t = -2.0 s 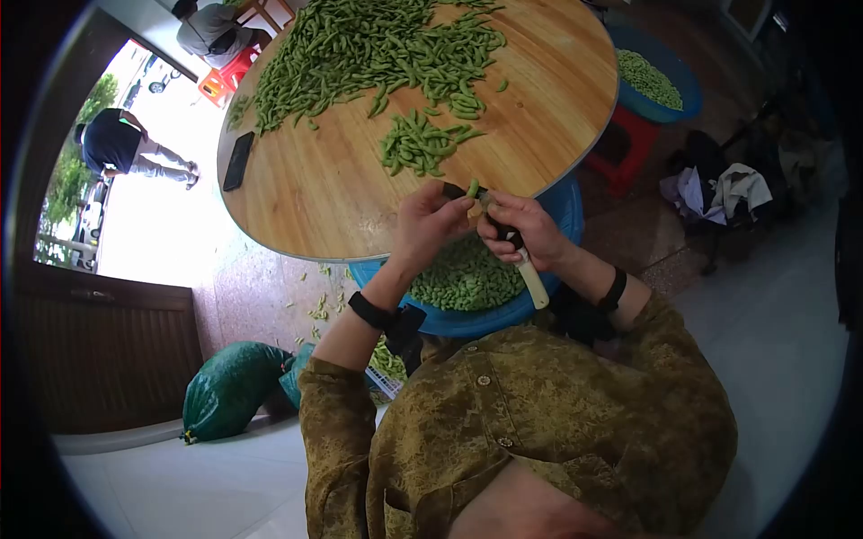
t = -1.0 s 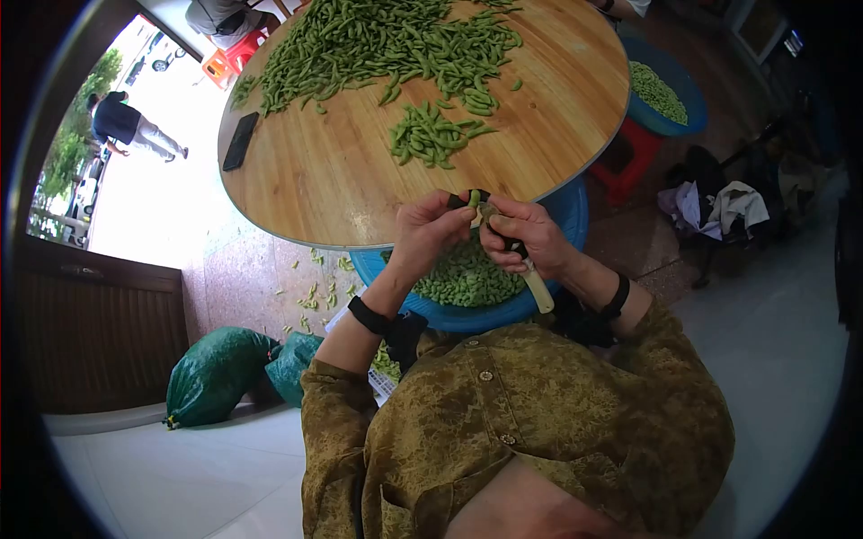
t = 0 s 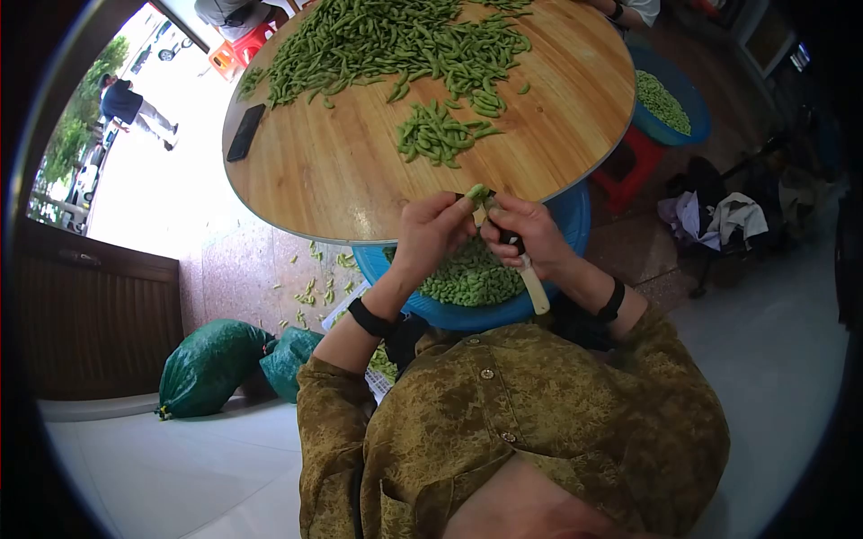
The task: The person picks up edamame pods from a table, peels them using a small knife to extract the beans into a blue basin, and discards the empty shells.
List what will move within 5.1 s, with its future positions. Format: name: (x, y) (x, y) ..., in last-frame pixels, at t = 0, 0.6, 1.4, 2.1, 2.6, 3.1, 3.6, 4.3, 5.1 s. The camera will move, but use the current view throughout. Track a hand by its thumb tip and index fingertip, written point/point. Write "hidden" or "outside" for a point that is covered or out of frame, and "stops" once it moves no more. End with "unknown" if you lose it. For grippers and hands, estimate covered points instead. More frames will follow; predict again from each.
small knife with cream handle: (522, 261) (488, 209) (497, 225) (492, 238) (531, 250) (523, 258) (513, 258) (525, 259) (489, 205)
green edamame pod: (476, 195) (479, 217) (485, 231) hidden hidden hidden hidden hidden hidden
green edamame pod: hidden hidden hidden hidden hidden (479, 188) (474, 190) (472, 194) (480, 220)
left hand: (463, 201)/(470, 215) (475, 233)/(471, 232) (470, 241)/(471, 236) (378, 231)/(377, 227) (458, 152)/(454, 145) (470, 203)/(471, 196) (463, 202)/(464, 193) (463, 212)/(453, 207) (475, 232)/(471, 236)
right hand: (500, 206)/(487, 212) (485, 223)/(490, 205) (497, 239)/(502, 223) (489, 255)/(497, 252) (507, 200)/(502, 204) (498, 206)/(482, 206) (489, 205)/(470, 198) (494, 203)/(480, 204) (485, 220)/(489, 201)

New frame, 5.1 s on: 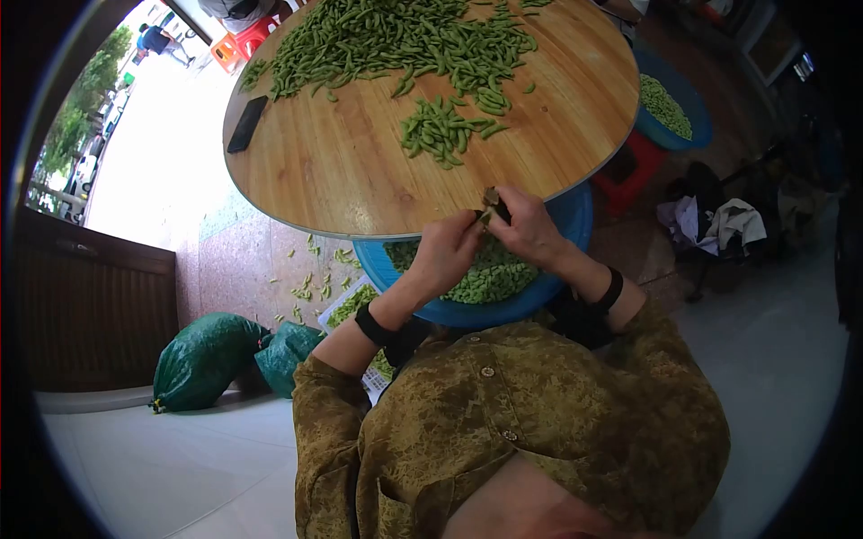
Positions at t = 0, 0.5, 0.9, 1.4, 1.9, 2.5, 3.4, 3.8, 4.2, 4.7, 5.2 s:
small knife with cream handle: (494, 202) (526, 243) (527, 258) (535, 259) (544, 256) (540, 266) (520, 250) (514, 254) (517, 255) (522, 258) (526, 261)
green edamame pod: (484, 217) (479, 234) (487, 240) (490, 244) hidden hidden hidden hidden hidden hidden hidden
green edamame pod: hidden hidden hidden hidden hidden hidden (461, 183) (466, 196) (467, 201) (473, 223) (462, 226)
left hand: (479, 229)/(474, 233) (476, 242)/(467, 222) (487, 250)/(484, 243) (486, 255)/(474, 250) (493, 258)/(485, 246) (361, 284)/(352, 284) (457, 195)/(459, 190) (460, 208)/(463, 207) (458, 208)/(461, 205) (464, 214)/(468, 217) (450, 230)/(446, 234)
right hand: (489, 217)/(494, 198) (490, 238)/(480, 234) (492, 233)/(492, 240) (496, 239)/(496, 245) (507, 238)/(508, 245) (493, 247)/(499, 253) (492, 206)/(480, 214) (487, 212)/(465, 210) (489, 212)/(468, 212) (496, 237)/(479, 222) (486, 228)/(483, 225)

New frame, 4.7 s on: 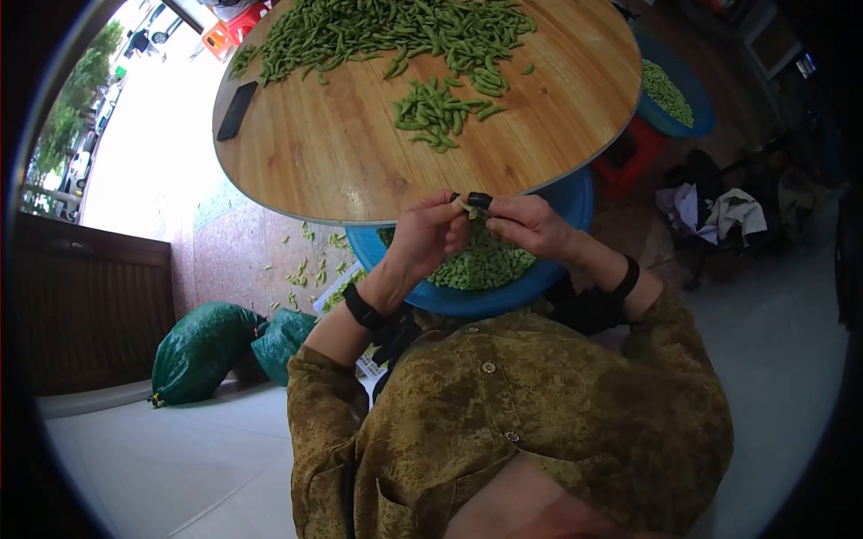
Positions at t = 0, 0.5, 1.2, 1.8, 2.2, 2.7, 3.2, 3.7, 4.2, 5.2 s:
small knife with cream handle: (521, 246) (525, 248) (540, 251) (521, 246) (518, 243) (529, 240) (529, 243) (528, 252) (537, 253) (535, 248)
green edamame pod: hidden hidden hidden (468, 182) (466, 187) (479, 190) (459, 189) (470, 201) (476, 215) hidden
left hand: (459, 200)/(464, 202) (445, 216)/(441, 220) (423, 141)/(427, 132) (459, 187)/(462, 189) (454, 187)/(462, 182) (468, 191)/(468, 179) (463, 197)/(466, 194) (466, 207)/(467, 212) (465, 207)/(474, 208) (448, 142)/(450, 135)
right hand: (493, 224)/(476, 207) (482, 214)/(479, 210) (498, 218)/(494, 223) (491, 197)/(470, 198) (488, 203)/(461, 188) (494, 194)/(481, 195) (497, 201)/(478, 194) (492, 213)/(468, 209) (498, 221)/(479, 219) (494, 214)/(490, 216)

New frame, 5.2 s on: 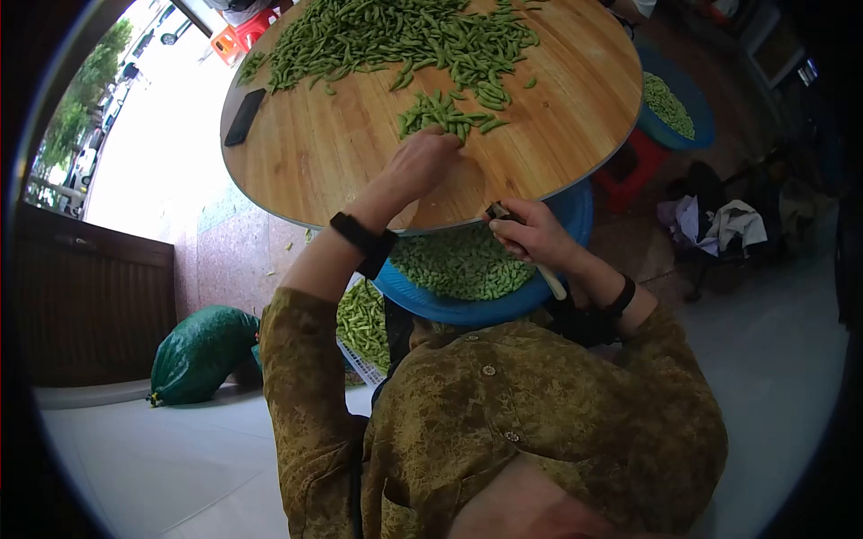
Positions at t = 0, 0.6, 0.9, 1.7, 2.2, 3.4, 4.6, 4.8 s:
small knife with cream handle: (534, 259) (516, 244) (515, 246) (522, 254) (519, 256) (493, 204) (498, 219) (486, 235)
green edamame pod: hidden (459, 173) (467, 182) (468, 191) (470, 191) (483, 219) hidden hidden
left hand: (451, 155)/(453, 148) (449, 183)/(451, 180) (458, 196)/(464, 194) (450, 200)/(455, 204) (464, 205)/(459, 197) (482, 233)/(474, 234) (401, 281)/(398, 273) (382, 227)/(382, 219)
right hand: (494, 226)/(491, 228) (491, 194)/(474, 190) (487, 196)/(473, 200) (493, 197)/(468, 195) (491, 197)/(468, 192) (488, 215)/(493, 201) (489, 238)/(491, 231) (482, 255)/(488, 248)

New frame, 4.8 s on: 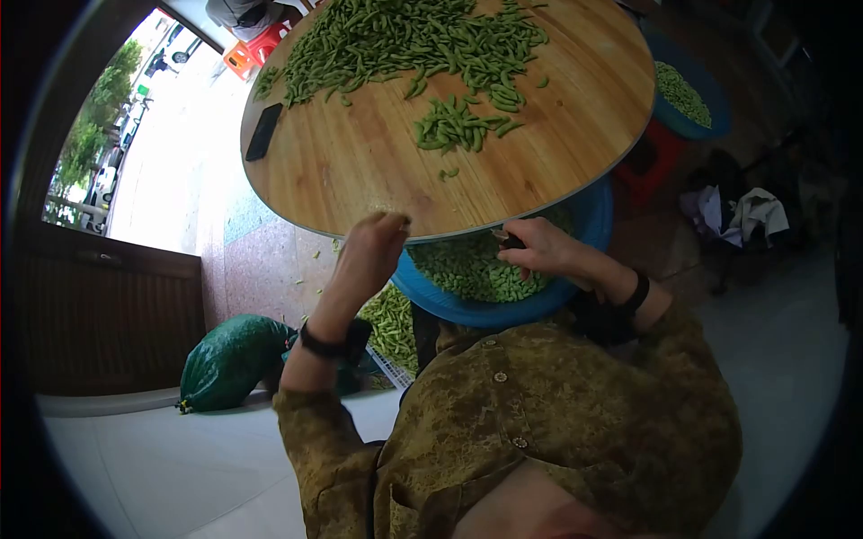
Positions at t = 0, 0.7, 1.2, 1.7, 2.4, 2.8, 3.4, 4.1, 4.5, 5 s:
small knife with cream handle: (507, 239) (550, 261) (543, 263) (538, 260) (534, 255) (536, 258) (537, 267) (538, 261) (537, 252) (546, 262)
green edamame pod: hidden hidden hidden (425, 127) (484, 188) (486, 194) (487, 204) (495, 209) (511, 232) (502, 233)
left hand: (404, 235)/(404, 228) (443, 179)/(436, 175) (366, 219)/(357, 222) (421, 139)/(411, 130) (474, 203)/(477, 197) (474, 205)/(479, 198) (479, 222)/(474, 198) (485, 218)/(490, 227) (503, 229)/(497, 230) (504, 231)/(498, 226)
right hand: (503, 258)/(510, 251) (506, 248)/(508, 243) (501, 240)/(507, 246) (505, 228)/(494, 227) (507, 206)/(487, 203) (506, 206)/(481, 197) (506, 212)/(485, 204) (508, 209)/(508, 215) (509, 211)/(514, 218) (514, 220)/(514, 231)

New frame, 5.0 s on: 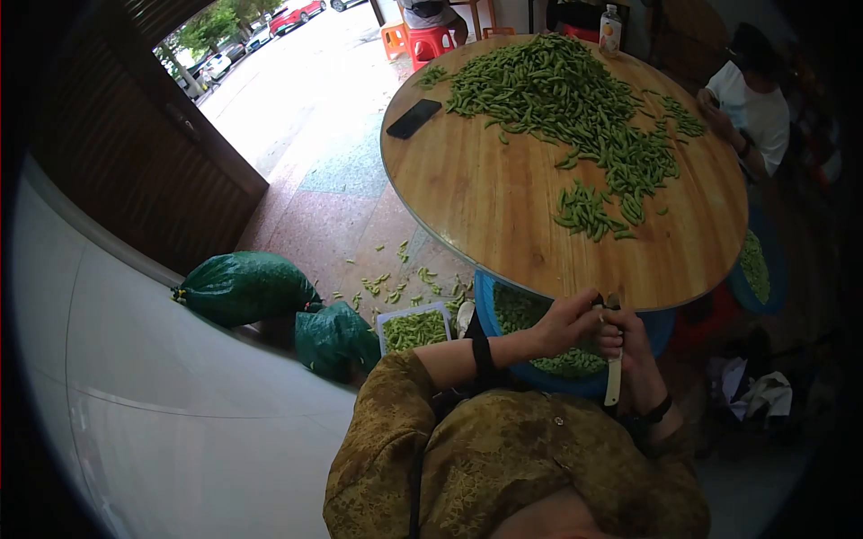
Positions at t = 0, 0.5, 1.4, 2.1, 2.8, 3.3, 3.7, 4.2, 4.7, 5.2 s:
small knife with cream handle: (615, 352) (611, 353) (596, 349) (615, 333) (617, 341) (619, 343) (619, 356) (612, 350) stops
green edamame pod: hidden hidden hidden (596, 249) (600, 276) (602, 278) (600, 296) (594, 286) stops
left hand: (598, 314)/(595, 307) (585, 323)/(591, 318) (528, 246)/(522, 243) (583, 253)/(584, 259) (585, 282)/(589, 281) (583, 278)/(597, 276) (583, 295)/(593, 299) (581, 278)/(587, 286) (586, 298)/(584, 286) (582, 294)/(574, 291)
right hand: (608, 309)/(604, 317) (591, 314)/(596, 318) (581, 315)/(573, 315) (618, 288)/(602, 270) (613, 297)/(596, 277) (615, 297)/(601, 284) (617, 320)/(598, 306) (605, 304)/(592, 298) (606, 297)/(594, 292) (606, 296)/(597, 296)

